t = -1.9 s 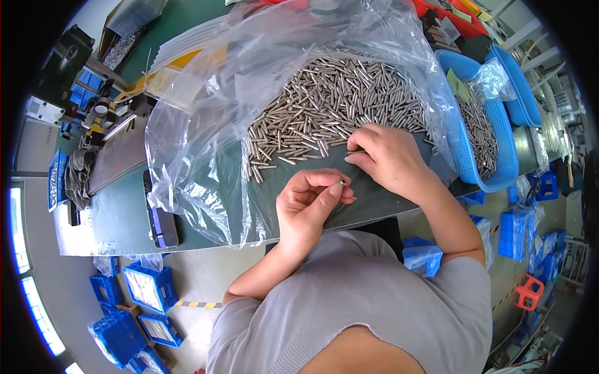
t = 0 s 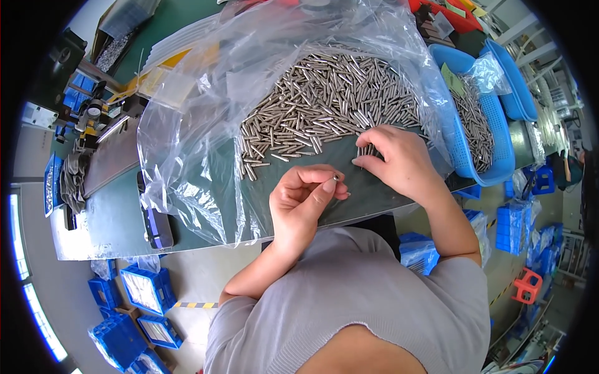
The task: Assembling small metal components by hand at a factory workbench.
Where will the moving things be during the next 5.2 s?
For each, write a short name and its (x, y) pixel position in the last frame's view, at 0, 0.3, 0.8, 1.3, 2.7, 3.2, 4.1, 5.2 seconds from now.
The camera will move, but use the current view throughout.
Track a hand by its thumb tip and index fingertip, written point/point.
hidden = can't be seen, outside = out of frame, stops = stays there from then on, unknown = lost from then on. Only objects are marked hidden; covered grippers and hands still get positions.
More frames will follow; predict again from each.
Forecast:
silver metal pin: hidden hidden hidden hidden (344, 156) (340, 176) hidden hidden
silver metal pin: hidden hidden hidden hidden hidden hidden (359, 152) (335, 176)
right hand: (363, 157)/(366, 147) (355, 156)/(360, 150) (348, 156)/(344, 161) (344, 170)/(348, 169) (359, 151)/(363, 148) (352, 167)/(356, 163) (369, 147)/(367, 141) (342, 176)/(346, 172)

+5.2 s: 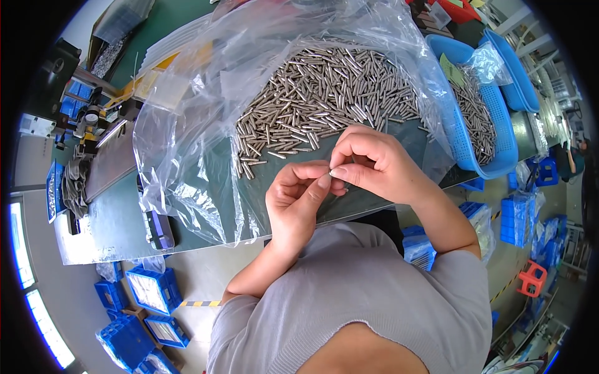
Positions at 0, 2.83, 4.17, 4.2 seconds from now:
right hand: (340, 171)/(344, 167) (348, 153)/(348, 144) (350, 145)/(345, 140) (341, 156)/(338, 145)

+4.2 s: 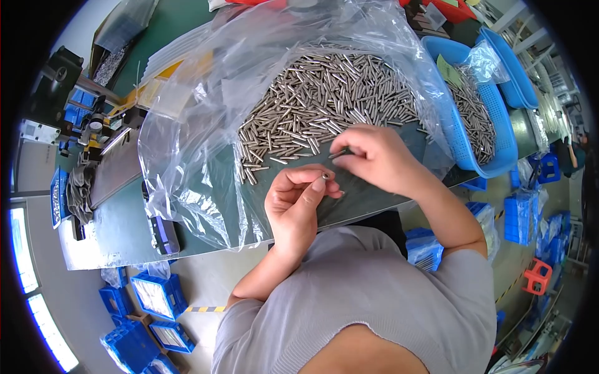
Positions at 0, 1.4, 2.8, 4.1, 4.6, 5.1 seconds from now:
silver metal pin: (337, 154) (391, 141) hidden hidden hidden hidden
silver metal pin: hidden hidden hidden hidden (349, 161) (340, 174)
right hand: (342, 160)/(339, 150) (403, 137)/(406, 133) (362, 149)/(355, 143) (371, 125)/(368, 123) (358, 154)/(360, 151) (351, 165)/(355, 162)

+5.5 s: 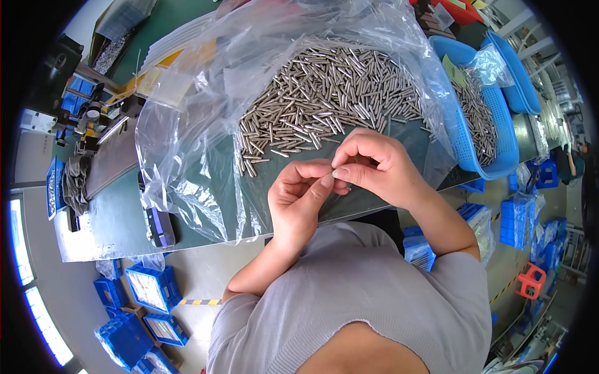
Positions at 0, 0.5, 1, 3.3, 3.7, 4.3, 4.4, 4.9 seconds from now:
silver metal pin: hidden hidden hidden (348, 141) (345, 140) (345, 170) (342, 173) (360, 160)
right hand: (340, 172)/(344, 167) (378, 130)/(376, 127) (362, 146)/(368, 141) (363, 151)/(363, 144) (357, 149)/(362, 143) (359, 166)/(362, 164) (353, 168)/(357, 166) (380, 156)/(383, 153)

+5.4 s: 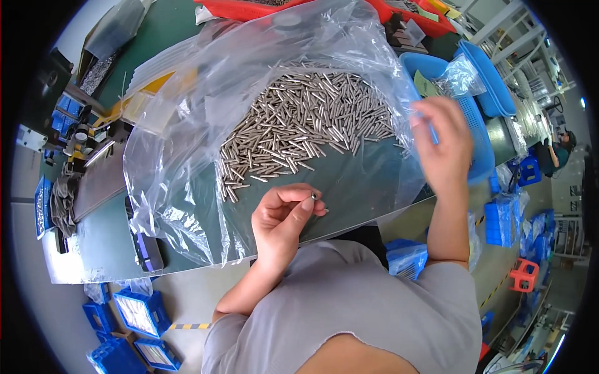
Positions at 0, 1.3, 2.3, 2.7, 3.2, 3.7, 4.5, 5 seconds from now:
silver metal pin: hidden hidden (341, 164) (331, 175) (317, 191) stops
right hand: (414, 120)/(416, 109) (336, 179)/(334, 174) (356, 153)/(355, 150) (340, 166)/(343, 162) (330, 183)/(331, 180) (319, 195)/(323, 189) (320, 194)/(322, 190) (322, 189)/(323, 186)

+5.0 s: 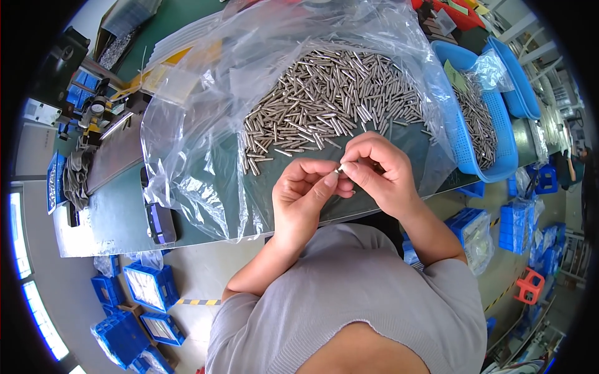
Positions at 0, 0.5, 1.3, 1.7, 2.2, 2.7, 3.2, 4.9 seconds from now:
silver metal pin: (341, 169) (346, 166) (339, 170) (381, 137) hidden hidden hidden hidden
silver metal pin: hidden hidden hidden hidden hidden (349, 161) (338, 171) hidden
right hand: (348, 166)/(350, 163) (357, 161)/(359, 159) (348, 171)/(346, 165) (377, 125)/(369, 128) (345, 152)/(348, 145) (361, 153)/(360, 149) (344, 171)/(344, 166) (363, 150)/(361, 148)

